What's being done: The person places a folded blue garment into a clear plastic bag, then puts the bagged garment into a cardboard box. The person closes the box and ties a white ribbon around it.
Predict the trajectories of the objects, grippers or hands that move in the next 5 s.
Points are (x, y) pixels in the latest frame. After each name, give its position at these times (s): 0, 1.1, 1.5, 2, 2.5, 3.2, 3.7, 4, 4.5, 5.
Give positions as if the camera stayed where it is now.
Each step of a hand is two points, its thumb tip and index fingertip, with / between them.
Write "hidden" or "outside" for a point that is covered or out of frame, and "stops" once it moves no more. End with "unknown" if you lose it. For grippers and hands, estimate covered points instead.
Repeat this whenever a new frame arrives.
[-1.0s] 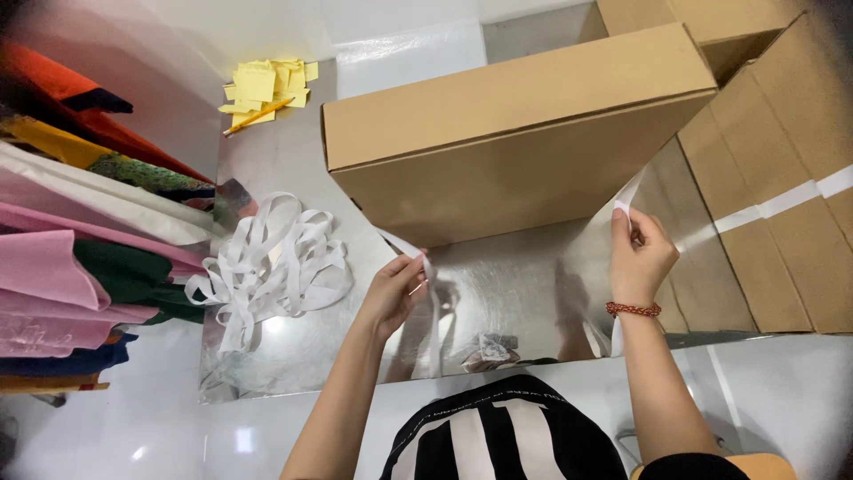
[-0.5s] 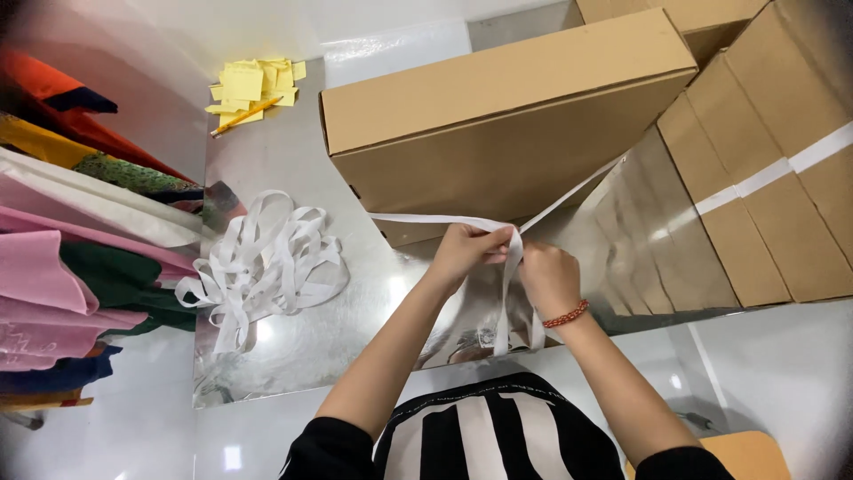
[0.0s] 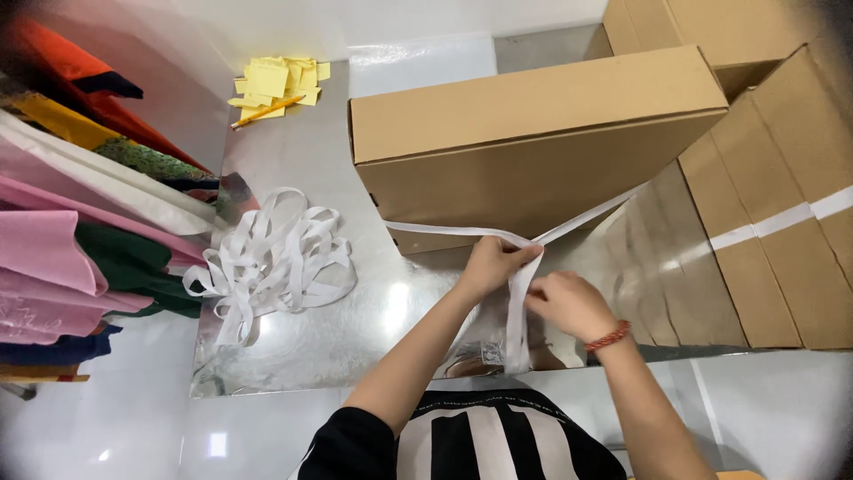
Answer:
white ribbon: (528, 248) (514, 230) (530, 234) (529, 233) (517, 226) (507, 210) (505, 209) (505, 208) (511, 208) (519, 209)
left hand: (537, 254)/(531, 258) (511, 262)/(522, 241) (500, 252)/(512, 241) (497, 246)/(505, 246) (477, 255)/(512, 254) outside (509, 133)/(496, 74) (498, 125)/(490, 104) (537, 8)/outside (545, 173)/(516, 189)
right hand: (530, 294)/(535, 305) (506, 213)/(505, 222) (541, 240)/(537, 230) (550, 235)/(543, 232) (525, 223)/(527, 233) (515, 217)/(515, 227) (520, 213)/(521, 219) stops

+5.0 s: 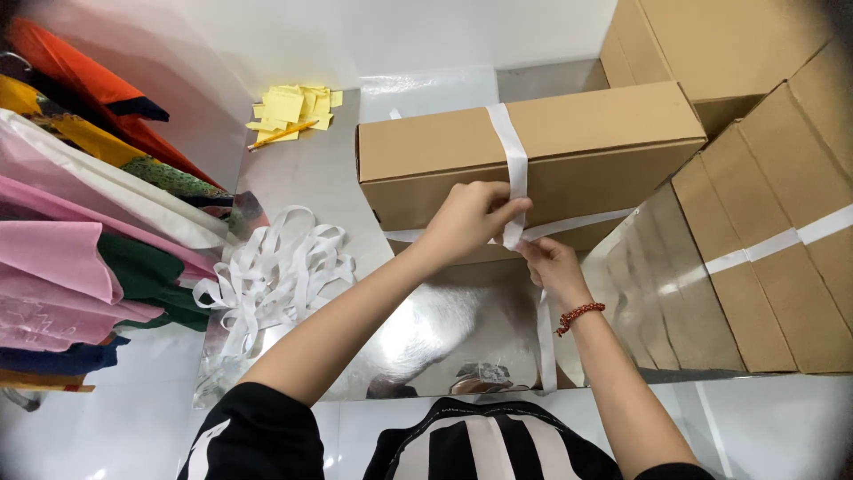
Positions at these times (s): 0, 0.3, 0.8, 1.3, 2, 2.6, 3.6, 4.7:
flat brown cardboard box: (526, 168) (526, 168) (526, 168) (526, 168) (526, 182) (481, 214) (481, 258) (502, 259)
white ribbon: (513, 237) (514, 234) (504, 229) (503, 228) (500, 242) (427, 270) (460, 211) (505, 268)
left hand: (534, 206)/(508, 219) (539, 151)/(514, 157) (528, 125)/(504, 132) (537, 122)/(523, 97) (534, 203)/(518, 119) (361, 246)/(394, 127) (424, 288)/(471, 277) (503, 337)/(514, 311)
right hand: (520, 241)/(518, 246) (519, 246)/(509, 251) (495, 245)/(486, 252) (491, 246)/(485, 252) (486, 276)/(481, 276) (526, 261)/(520, 261) (550, 19)/(524, 7) (535, 442)/(499, 434)

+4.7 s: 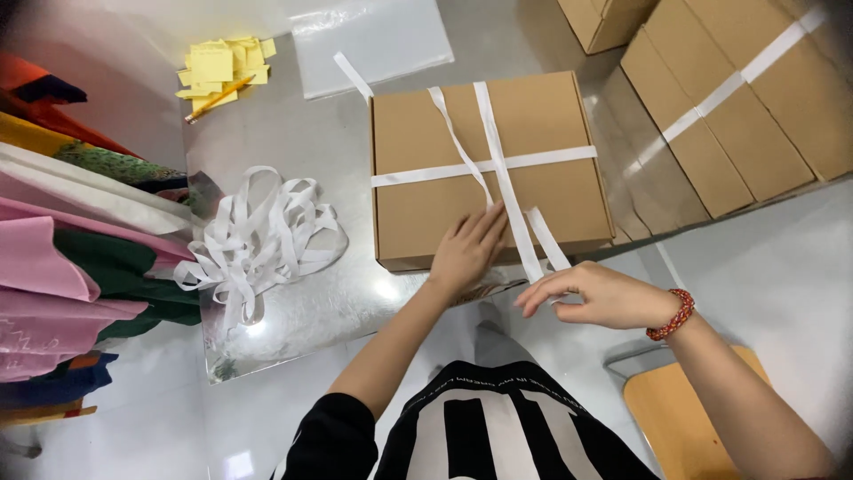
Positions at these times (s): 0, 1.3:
left hand: (504, 240)/(509, 214) (376, 166)/(373, 186)
right hand: (558, 310)/(524, 313) (589, 143)/(580, 161)

